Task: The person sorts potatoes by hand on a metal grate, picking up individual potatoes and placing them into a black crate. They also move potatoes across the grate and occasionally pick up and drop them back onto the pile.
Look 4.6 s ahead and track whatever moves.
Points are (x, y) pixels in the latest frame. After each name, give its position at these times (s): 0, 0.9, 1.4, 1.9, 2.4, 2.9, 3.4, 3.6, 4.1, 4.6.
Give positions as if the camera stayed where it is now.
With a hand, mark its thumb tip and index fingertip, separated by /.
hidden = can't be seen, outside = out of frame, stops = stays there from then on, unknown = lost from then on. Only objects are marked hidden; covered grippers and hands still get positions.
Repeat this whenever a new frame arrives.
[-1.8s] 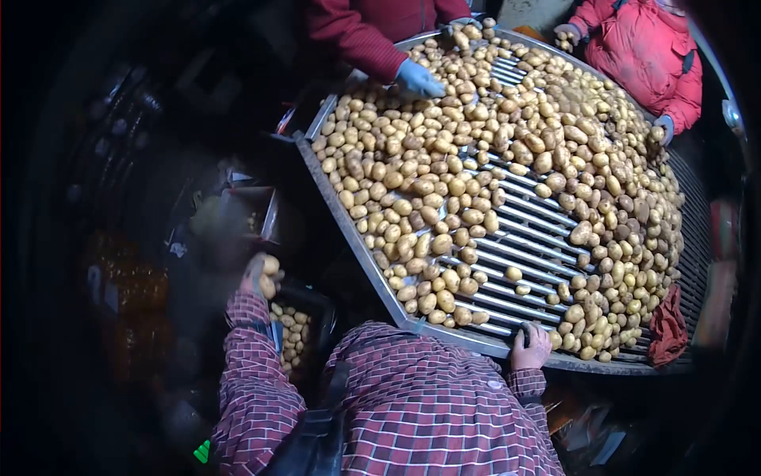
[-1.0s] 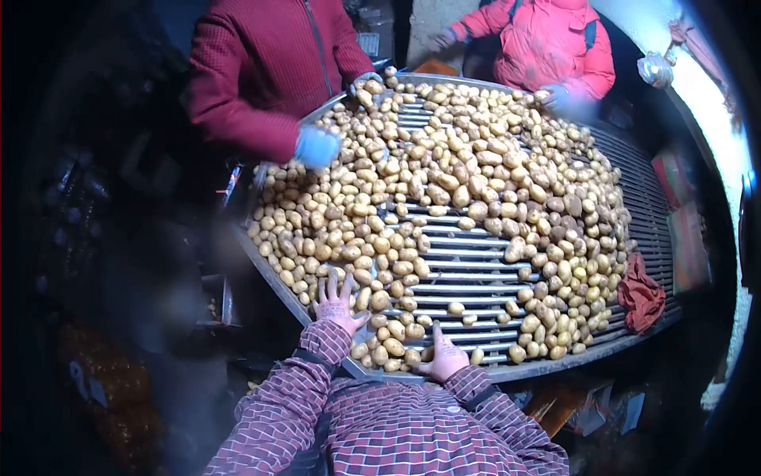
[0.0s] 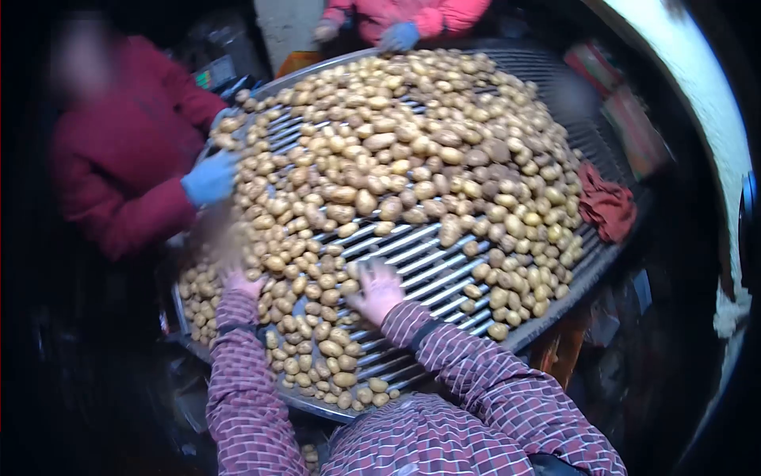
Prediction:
oval yellow potato: hidden hidden hidden hidden (399, 274) (510, 316) hidden hidden hidden hidden
long brown potato: (449, 232) (449, 232) (449, 232) (453, 249) (456, 269) (529, 323) hidden hidden hidden hidden
large yellow potato: hidden hidden hidden hidden hidden hidden (491, 333) (491, 333) (523, 331) hidden
handful of large yellow potatoes: hidden hidden hidden hidden hidden hidden hidden hidden (437, 303) (399, 355)
left hand: (264, 280)/(235, 249) (395, 358)/(389, 322) (392, 345)/(387, 322) (378, 206)/(375, 182) (406, 279)/(394, 256) (476, 312)/(470, 287) (377, 317)/(371, 296) (389, 330)/(386, 307) (438, 314)/(431, 292) (390, 377)/(392, 360)
right hand: (354, 298)/(364, 263) (464, 331)/(475, 302) (452, 272)/(460, 259) (437, 236)/(456, 216) (458, 279)/(450, 257) (541, 304)/(518, 300) (591, 349)/(579, 350) (550, 321)/(548, 313) (530, 333)/(522, 314) (423, 333)/(421, 328)

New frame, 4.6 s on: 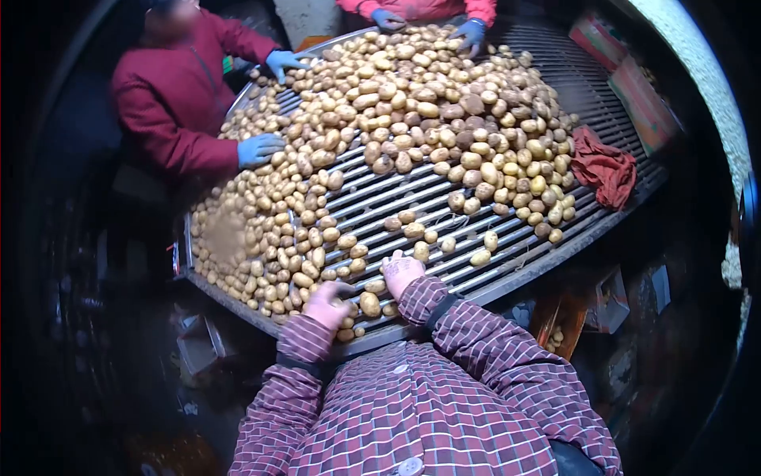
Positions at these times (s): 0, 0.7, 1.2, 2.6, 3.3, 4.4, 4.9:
handful of large yellow potatoes: (360, 285) (307, 346) hidden hidden hidden hidden hidden
handful of small potatoes: hidden hidden hidden (373, 320) (299, 347) hidden hidden
left hand: (349, 306)/(352, 289) (300, 340)/(300, 325) (255, 398)/(252, 396) (373, 308)/(390, 302) (285, 336)/(304, 329) (311, 296)/(298, 280) (319, 264)/(311, 246)
right hand: (390, 270)/(390, 266) (351, 264)/(341, 272) (340, 340)/(334, 320) (399, 280)/(406, 251) (432, 242)/(435, 221) (404, 306)/(410, 276) (472, 151)/(490, 135)

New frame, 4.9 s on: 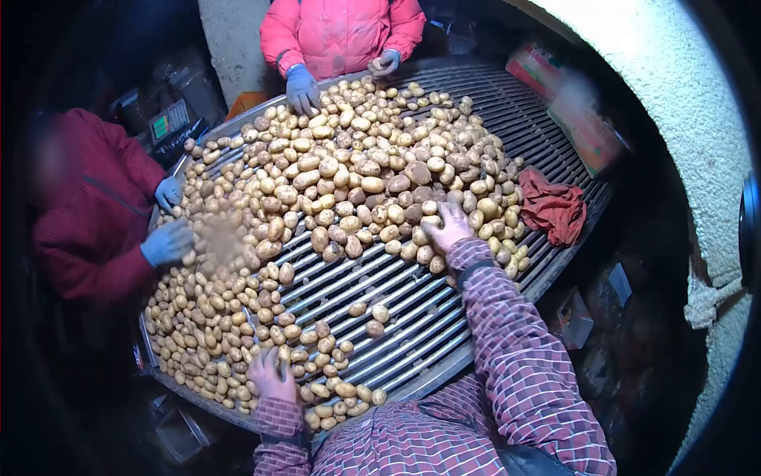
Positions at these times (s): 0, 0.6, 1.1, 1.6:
left hand: (289, 365)/(277, 349) (347, 361)/(347, 340) (348, 373)/(346, 357) (320, 335)/(318, 322)
right hand: (424, 228)/(440, 206) (444, 265)/(457, 242) (381, 305)/(381, 293) (357, 358)/(352, 337)

